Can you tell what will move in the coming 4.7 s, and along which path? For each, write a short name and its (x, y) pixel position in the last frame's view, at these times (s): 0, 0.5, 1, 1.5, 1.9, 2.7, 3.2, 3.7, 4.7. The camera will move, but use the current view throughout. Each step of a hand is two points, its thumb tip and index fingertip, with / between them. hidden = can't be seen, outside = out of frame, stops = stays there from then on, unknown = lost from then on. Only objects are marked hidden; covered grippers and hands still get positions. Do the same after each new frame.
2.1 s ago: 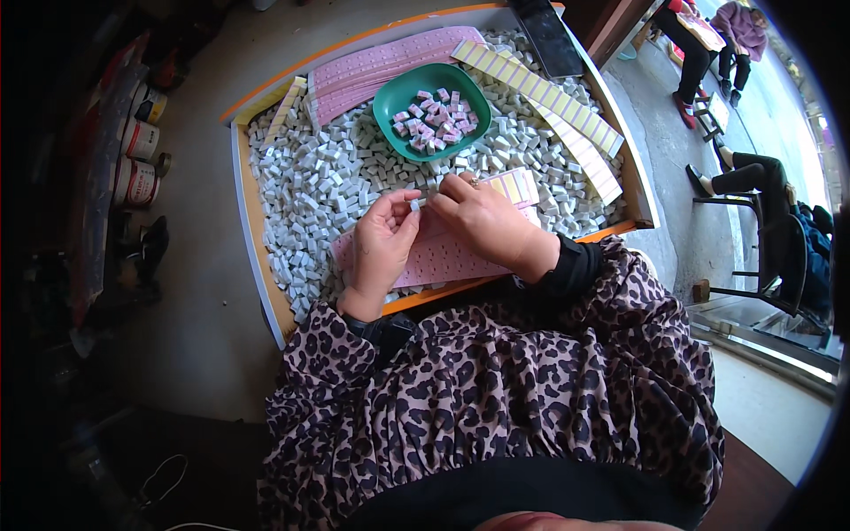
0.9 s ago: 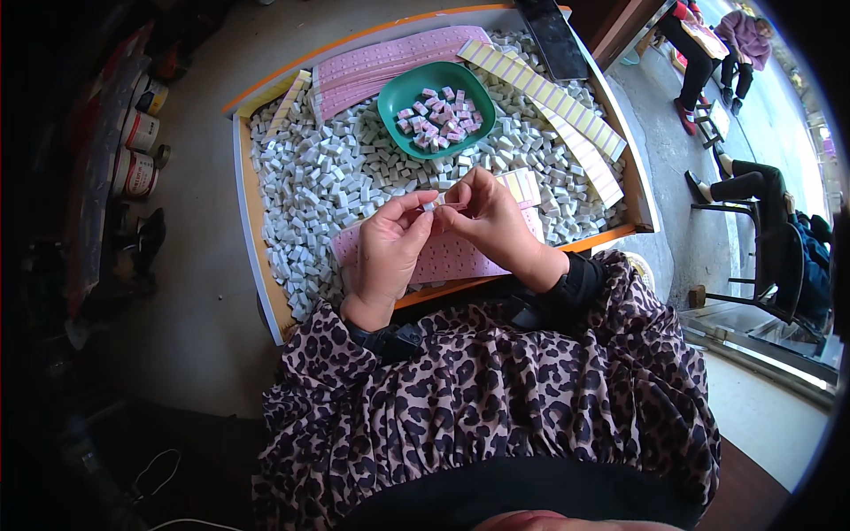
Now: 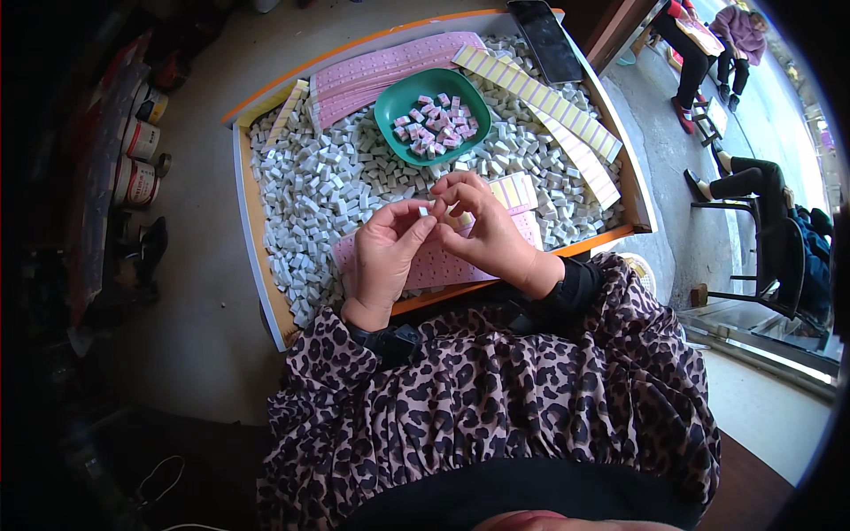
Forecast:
small white block: hidden hidden hidden (405, 223) (399, 226) hidden hidden (414, 212) (411, 188)
left hand: (424, 220)/(426, 197) (403, 133)/(396, 122) (395, 201)/(390, 193) (414, 223)/(410, 215) (407, 224)/(405, 214) (397, 217)/(395, 215) (350, 220)/(346, 213) (420, 207)/(415, 195) (414, 189)/(414, 175)
right hand: (436, 228)/(440, 208) (462, 205)/(467, 183) (442, 217)/(439, 197) (425, 218)/(423, 208) (426, 217)/(428, 207) (431, 211)/(430, 207) (449, 201)/(449, 196) (455, 211)/(455, 206) (420, 197)/(420, 151)

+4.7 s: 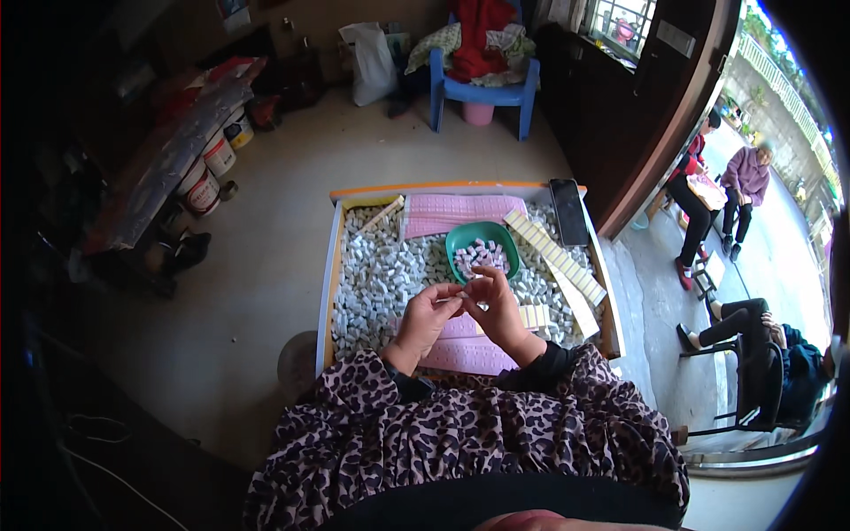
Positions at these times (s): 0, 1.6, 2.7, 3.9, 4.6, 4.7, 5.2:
small white block: (456, 297) (450, 287) (457, 252) hidden hidden hidden hidden
left hand: (458, 299)/(460, 289) (445, 290)/(452, 278) (464, 255)/(467, 238) (441, 279)/(442, 276) (454, 320)/(457, 311) (452, 318)/(455, 309) (454, 307)/(461, 297)
right hand: (460, 305)/(469, 274) (452, 295)/(470, 290) (489, 289)/(496, 271) (472, 323)/(470, 318) (476, 331)/(475, 324) (477, 338)/(476, 327) (479, 308)/(489, 306)

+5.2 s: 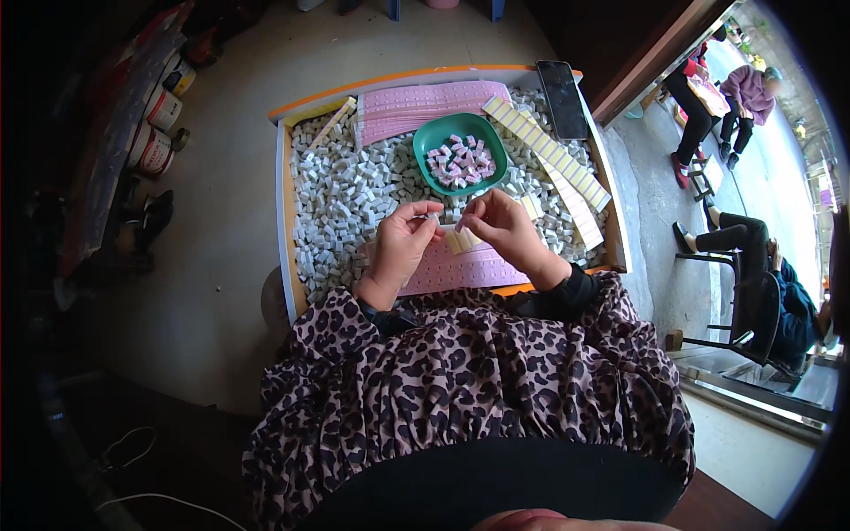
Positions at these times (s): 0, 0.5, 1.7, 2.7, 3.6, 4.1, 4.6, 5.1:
small white block: hidden hidden hidden hidden (409, 197) (423, 202) stops
small pink sticker: (461, 224) (444, 211) hidden hidden hidden hidden hidden hidden
left hand: (433, 220)/(440, 207) (430, 220)/(438, 205) (439, 154)/(435, 137) (423, 234)/(420, 232) (412, 199)/(416, 188) (420, 209)/(425, 191) (415, 209)/(423, 188) (424, 214)/(427, 188)
right hand: (462, 221)/(475, 217) (439, 217)/(459, 214) (458, 228)/(470, 189) (462, 255)/(452, 242) (451, 205)/(464, 195) (430, 211)/(454, 204) (424, 218)/(446, 208) (432, 223)/(435, 206)

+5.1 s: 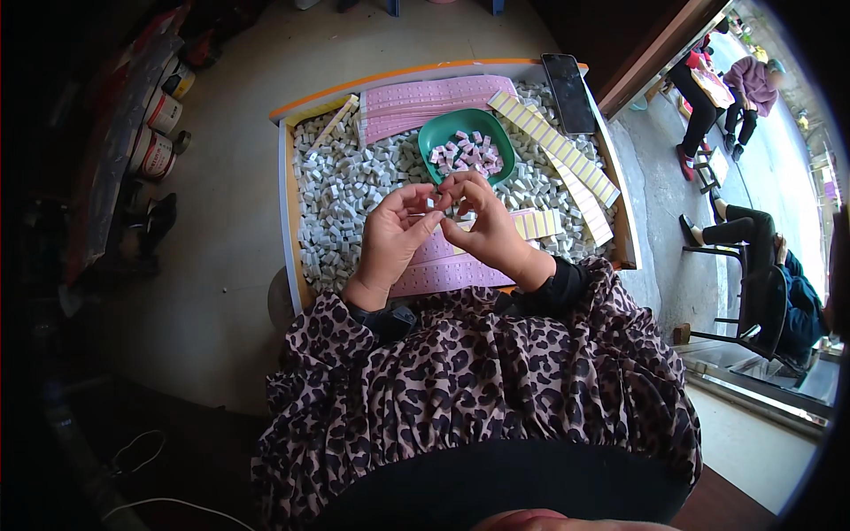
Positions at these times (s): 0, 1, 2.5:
left hand: (431, 214)/(434, 186) (400, 190)/(394, 179) (426, 212)/(433, 194)
right hand: (440, 222)/(443, 205) (460, 232)/(457, 217) (436, 214)/(456, 211)

